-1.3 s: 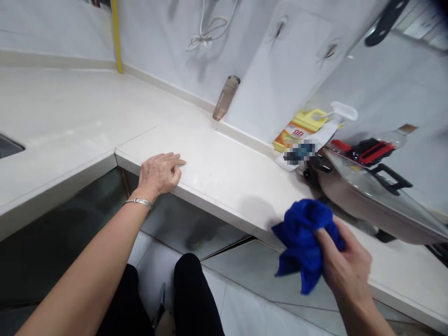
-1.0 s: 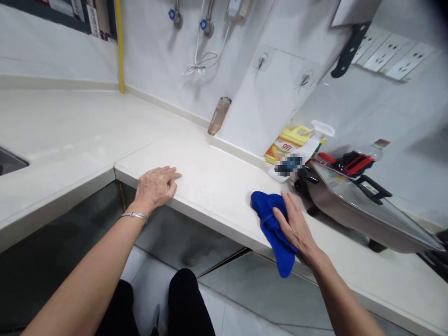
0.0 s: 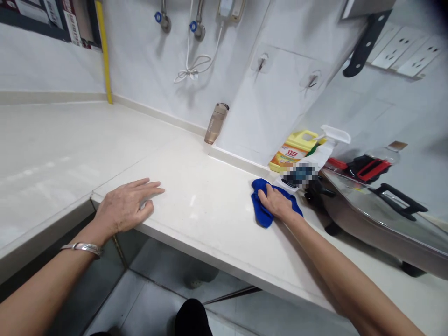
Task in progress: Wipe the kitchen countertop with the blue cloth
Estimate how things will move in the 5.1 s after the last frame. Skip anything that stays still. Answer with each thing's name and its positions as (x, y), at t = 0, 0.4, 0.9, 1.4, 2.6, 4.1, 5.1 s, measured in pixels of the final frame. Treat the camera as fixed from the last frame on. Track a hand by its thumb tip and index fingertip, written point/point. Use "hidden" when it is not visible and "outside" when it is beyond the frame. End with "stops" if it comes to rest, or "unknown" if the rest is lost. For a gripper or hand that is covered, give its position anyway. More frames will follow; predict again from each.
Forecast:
blue cloth: (268, 202) (232, 179) (196, 175) (201, 218) (369, 290) (248, 221) (261, 208)
right hand: (259, 190)/(266, 187) (221, 170)/(227, 168) (183, 169)/(186, 159) (195, 220)/(178, 204) (345, 257)/(342, 244) (241, 214)/(231, 198) (255, 215)/(251, 202)

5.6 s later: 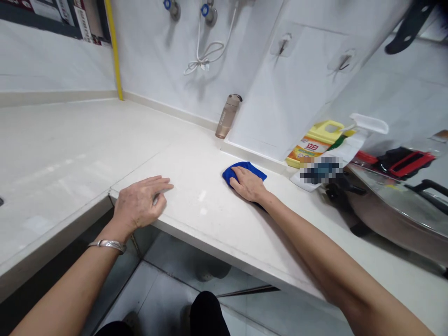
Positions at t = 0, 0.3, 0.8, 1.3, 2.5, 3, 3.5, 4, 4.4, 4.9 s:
blue cloth: (242, 174) (222, 163) (199, 153) (182, 175) (217, 195) (241, 211) (157, 166) (90, 166) (70, 189) (79, 163)
left hand: (161, 195)/(172, 188) (160, 196)/(173, 189) (160, 196)/(171, 179) (168, 192)/(168, 168) (219, 213)/(220, 193) (233, 223)/(234, 209) (156, 175)/(157, 163) (91, 176)/(90, 163) (63, 204)/(61, 189) (85, 171)/(74, 162)
right hand: (231, 177)/(231, 169) (209, 167)/(211, 161) (181, 157)/(186, 152) (156, 195)/(152, 176) (260, 182)/(251, 183) (259, 184)/(252, 185) (256, 187)/(251, 187) (255, 187)/(249, 187) stops

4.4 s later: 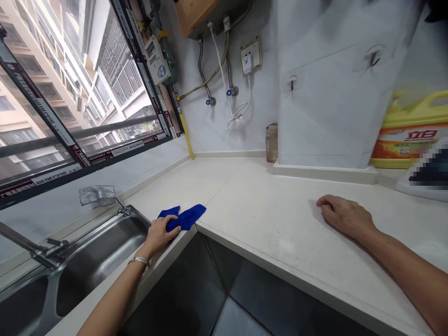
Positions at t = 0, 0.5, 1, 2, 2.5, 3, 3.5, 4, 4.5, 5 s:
blue cloth: (180, 218) (181, 204) (187, 193) (280, 188) (289, 207) (296, 226) (217, 200) (185, 212) (169, 244) (159, 259)
left hand: (178, 227)/(176, 219) (184, 208)/(179, 203) (199, 191)/(191, 189) (292, 198)/(285, 185) (311, 228)/(300, 207) (296, 241)/(290, 229) (220, 207)/(215, 203) (189, 219)/(183, 213) (165, 260)/(163, 249) (154, 278)/(151, 268)
right hand: (325, 207)/(318, 206) (320, 207)/(317, 208) (319, 206)/(316, 207) (317, 202)/(313, 201) (325, 198)/(316, 201) (330, 200)/(320, 202) (325, 203)/(317, 205) (324, 204)/(316, 206) (325, 207)/(318, 208) (302, 214)/(295, 211)

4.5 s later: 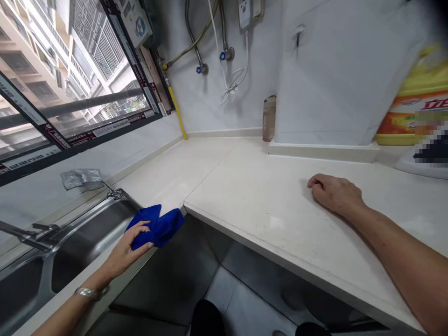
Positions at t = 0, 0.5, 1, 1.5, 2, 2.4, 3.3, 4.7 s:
blue cloth: (155, 227) (145, 242) (155, 229) (173, 203) (172, 206) (153, 232) (132, 259) (186, 182)
left hand: (151, 243)/(150, 232) (140, 260)/(137, 250) (155, 240)/(154, 232) (176, 204)/(176, 200) (175, 212)/(173, 207) (154, 248)/(152, 239) (125, 282)/(125, 270) (191, 175)/(190, 176)
right hand: (316, 187)/(309, 188) (291, 195)/(285, 192) (251, 233)/(238, 218) (251, 231)/(239, 218) (250, 232)/(238, 219) (250, 231)/(238, 219) (250, 230)/(237, 217) (251, 228)/(238, 215)

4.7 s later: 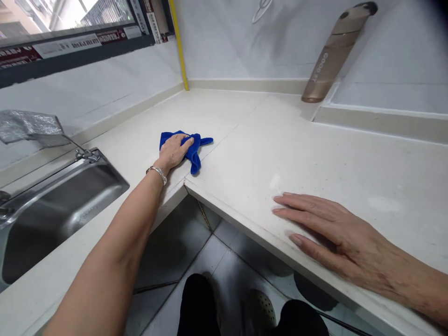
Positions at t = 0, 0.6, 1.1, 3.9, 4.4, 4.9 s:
blue cloth: (185, 148) (170, 140) (230, 135) hidden (372, 176) (346, 199)
left hand: (193, 139)/(191, 140) (182, 129)/(175, 133) (248, 127)/(235, 128) (259, 181)/(247, 163) stops
right hand: (296, 237)/(274, 214) (295, 234)/(276, 210) (321, 227)/(295, 216) unknown

